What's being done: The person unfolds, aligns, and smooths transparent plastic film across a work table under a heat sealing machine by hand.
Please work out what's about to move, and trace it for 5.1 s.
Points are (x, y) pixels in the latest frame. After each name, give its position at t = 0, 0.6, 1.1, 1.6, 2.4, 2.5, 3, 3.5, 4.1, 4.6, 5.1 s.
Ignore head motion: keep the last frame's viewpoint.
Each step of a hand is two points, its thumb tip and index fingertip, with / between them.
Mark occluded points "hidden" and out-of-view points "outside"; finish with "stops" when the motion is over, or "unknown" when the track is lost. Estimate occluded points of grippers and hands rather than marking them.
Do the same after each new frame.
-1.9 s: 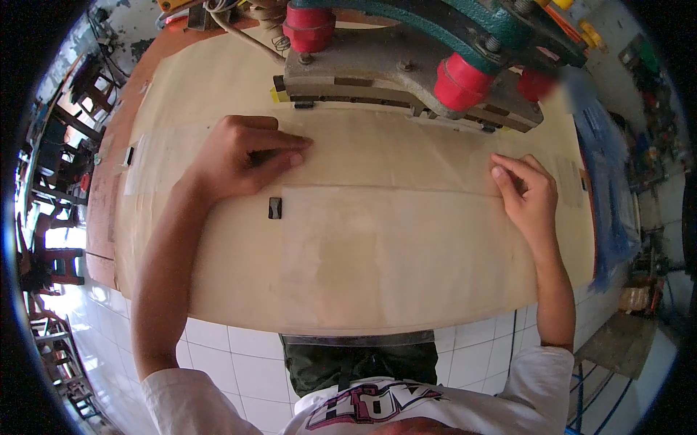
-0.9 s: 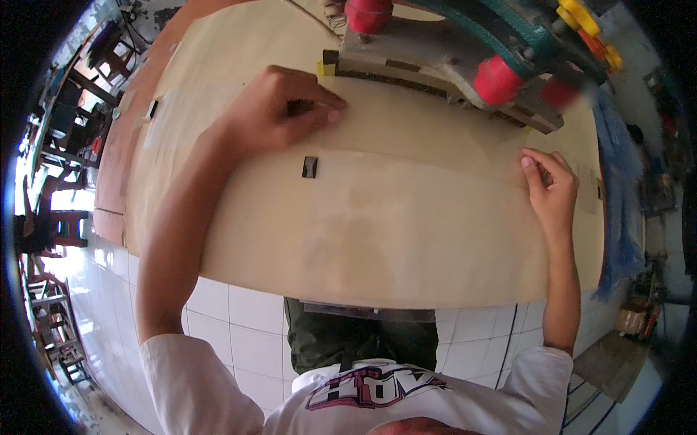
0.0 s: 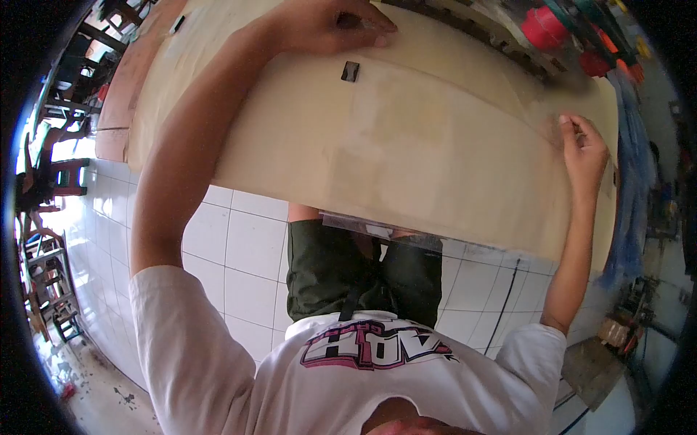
transparent plastic film sheet: (452, 122) (476, 155) (490, 145) (468, 130) (469, 124) (466, 123) (471, 120) (468, 120) (462, 126) (468, 118) (465, 125)
left hand: (374, 39)/(386, 29) (368, 37)/(379, 26) (379, 38)/(389, 27) (380, 41)/(387, 31) (380, 38)/(392, 29) (380, 37)/(392, 28) (388, 41)/(392, 23) (377, 40)/(394, 25) stops
right hand: (562, 117)/(565, 112) (425, 291)/(430, 288) (466, 256)/(477, 228) (497, 247)/(516, 235) (581, 137)/(566, 123) (560, 135)/(552, 119) (558, 147)/(557, 128) (561, 143)/(559, 127) (568, 112)/(570, 99) unknown

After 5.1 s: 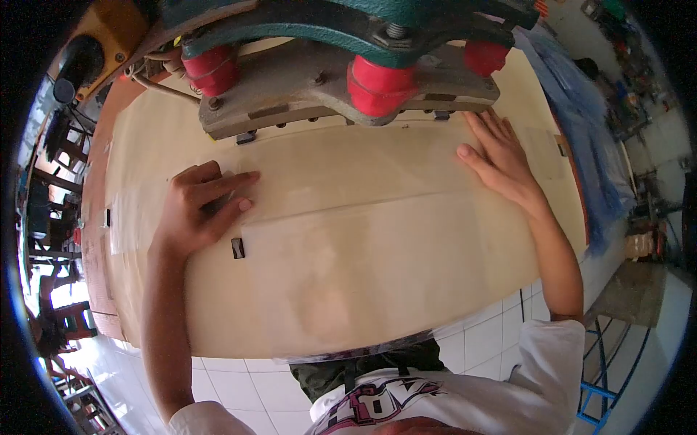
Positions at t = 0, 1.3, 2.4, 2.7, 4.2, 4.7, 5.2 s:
transparent plastic film sheet: (357, 231) (351, 229) (350, 227) (350, 227) (336, 227) (349, 227) (353, 230)

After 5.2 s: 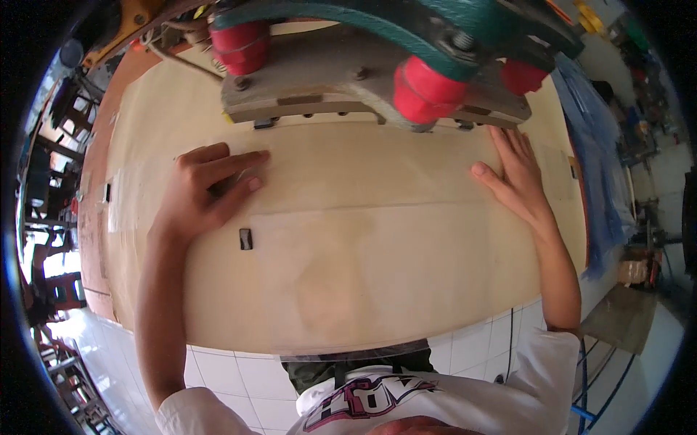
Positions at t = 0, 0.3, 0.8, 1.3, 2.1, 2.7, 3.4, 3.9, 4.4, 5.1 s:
transparent plastic film sheet: (368, 231) (368, 228) (371, 228) (363, 229) (326, 263) (362, 235) (339, 249) (349, 237) (364, 226) (364, 226)
left hand: (251, 181)/(261, 154) (251, 182)/(260, 155) (252, 184)/(260, 156) (253, 178)/(259, 153) (239, 193)/(244, 178) (239, 192)/(245, 176) (242, 189)/(247, 173) (249, 188)/(255, 166) stops

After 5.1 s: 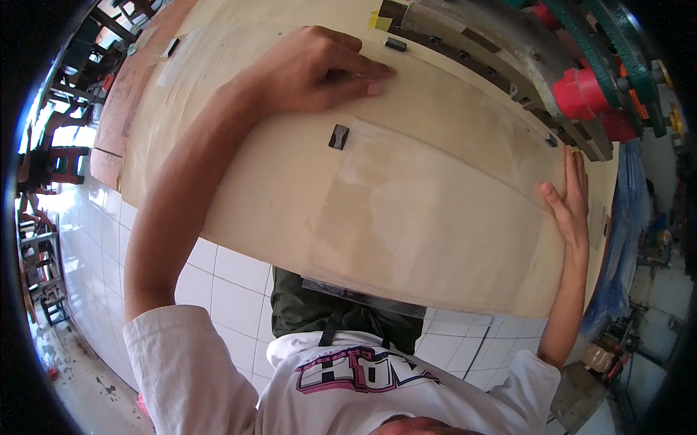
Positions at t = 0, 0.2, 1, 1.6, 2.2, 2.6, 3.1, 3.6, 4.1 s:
left hand: (371, 87)/(385, 73) (368, 87)/(382, 72) (360, 74)/(365, 70) (352, 78)/(367, 72) (358, 82)/(359, 78) (354, 88)/(389, 79) (374, 83)/(376, 67) (375, 89)/(386, 74) (376, 90)/(385, 76)

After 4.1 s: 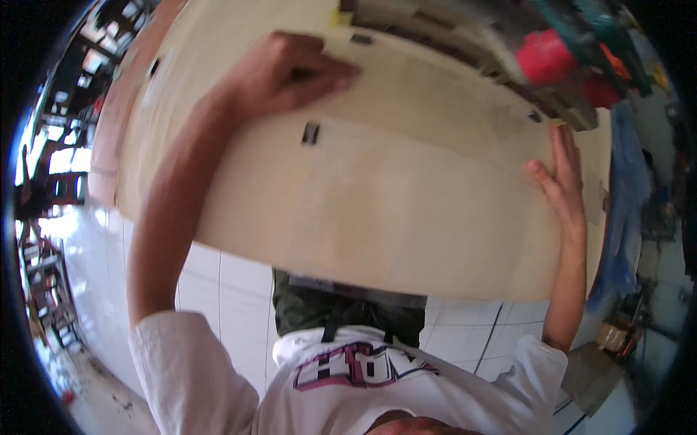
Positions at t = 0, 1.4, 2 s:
left hand: (339, 83)/(348, 68) (329, 71)/(346, 61) (335, 73)/(349, 58)

